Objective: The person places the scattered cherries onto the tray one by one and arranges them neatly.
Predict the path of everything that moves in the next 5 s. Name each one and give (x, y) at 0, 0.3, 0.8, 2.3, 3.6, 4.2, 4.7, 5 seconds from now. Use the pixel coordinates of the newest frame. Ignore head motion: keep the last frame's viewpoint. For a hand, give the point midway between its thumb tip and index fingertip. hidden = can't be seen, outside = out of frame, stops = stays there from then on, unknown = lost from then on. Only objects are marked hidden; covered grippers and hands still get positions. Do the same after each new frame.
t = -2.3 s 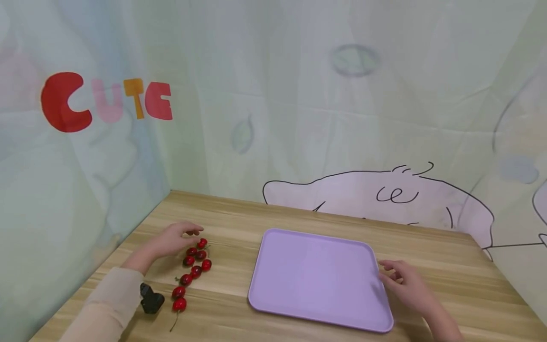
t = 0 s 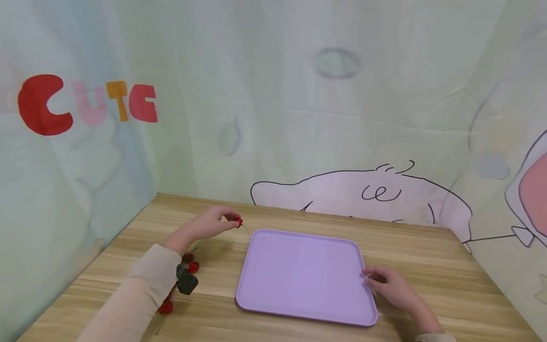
red cherry: (238, 221) (262, 223) (300, 233) (330, 248) stops
left hand: (230, 221) (253, 223) (291, 233) (320, 248) (317, 237) (299, 216) (276, 204) (249, 199)

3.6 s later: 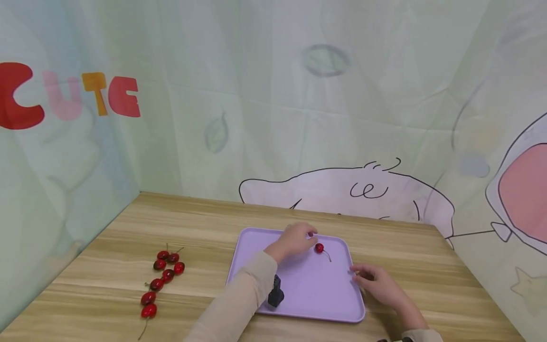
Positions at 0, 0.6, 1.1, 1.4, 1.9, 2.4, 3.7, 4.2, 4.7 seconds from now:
left hand: (306, 235) (288, 215) (265, 203) (238, 197) (206, 200) (179, 215) (156, 250) stops

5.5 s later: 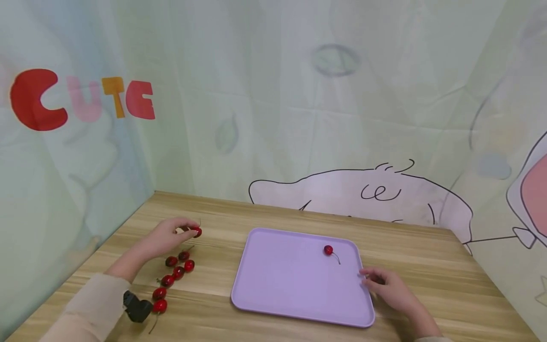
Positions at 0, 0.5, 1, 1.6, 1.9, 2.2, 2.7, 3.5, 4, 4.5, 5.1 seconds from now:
red cherry: (197, 232) (231, 224) (264, 227) (293, 233) (304, 238) (310, 244) (314, 247) (314, 252) stops
left hand: (191, 229) (223, 221) (256, 225) (285, 233) (296, 237) (301, 242) (306, 245) (306, 250) (306, 251) (306, 250) (304, 238)

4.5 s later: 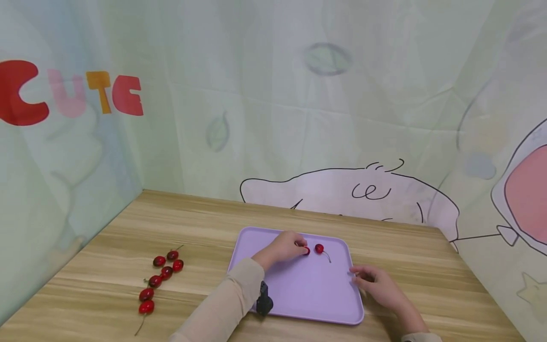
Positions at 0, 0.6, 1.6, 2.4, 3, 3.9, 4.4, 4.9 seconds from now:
red cherry: (159, 261) (159, 261) (159, 261) (159, 261) (159, 261) (160, 261) (159, 250) (183, 230)
left hand: (297, 248) (295, 237) (229, 207) (174, 228) (156, 248) (154, 259) (154, 249) (178, 230)

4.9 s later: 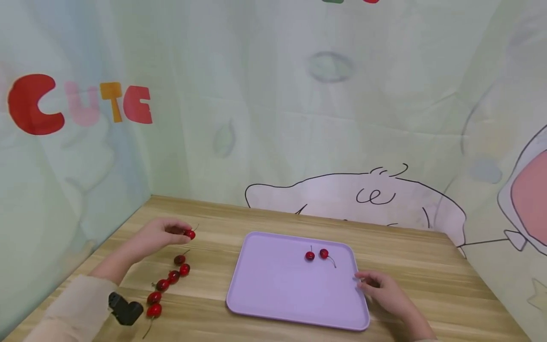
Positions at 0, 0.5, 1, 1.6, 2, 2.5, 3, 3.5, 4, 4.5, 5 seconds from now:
red cherry: (190, 234) (216, 226) (246, 223) (275, 230) (290, 238) (296, 245) (294, 249) stops
left hand: (185, 234) (210, 226) (238, 223) (267, 231) (282, 239) (287, 244) (286, 249) (287, 250) (287, 250) (286, 244) (274, 226)

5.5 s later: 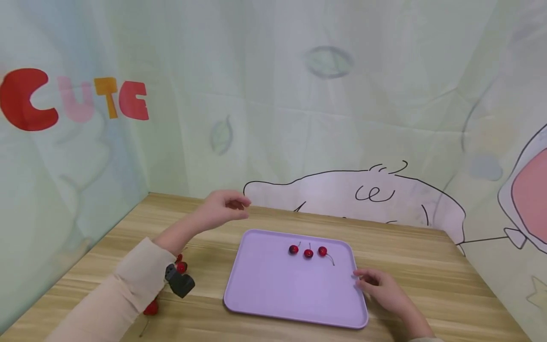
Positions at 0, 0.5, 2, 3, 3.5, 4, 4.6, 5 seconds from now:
red cherry: (179, 257) (179, 257) (178, 257) (188, 237) (209, 228) (229, 222) (253, 222) (265, 226)
left hand: (239, 211) (206, 216) (172, 254) (182, 237) (203, 228) (222, 221) (245, 221) (257, 227)

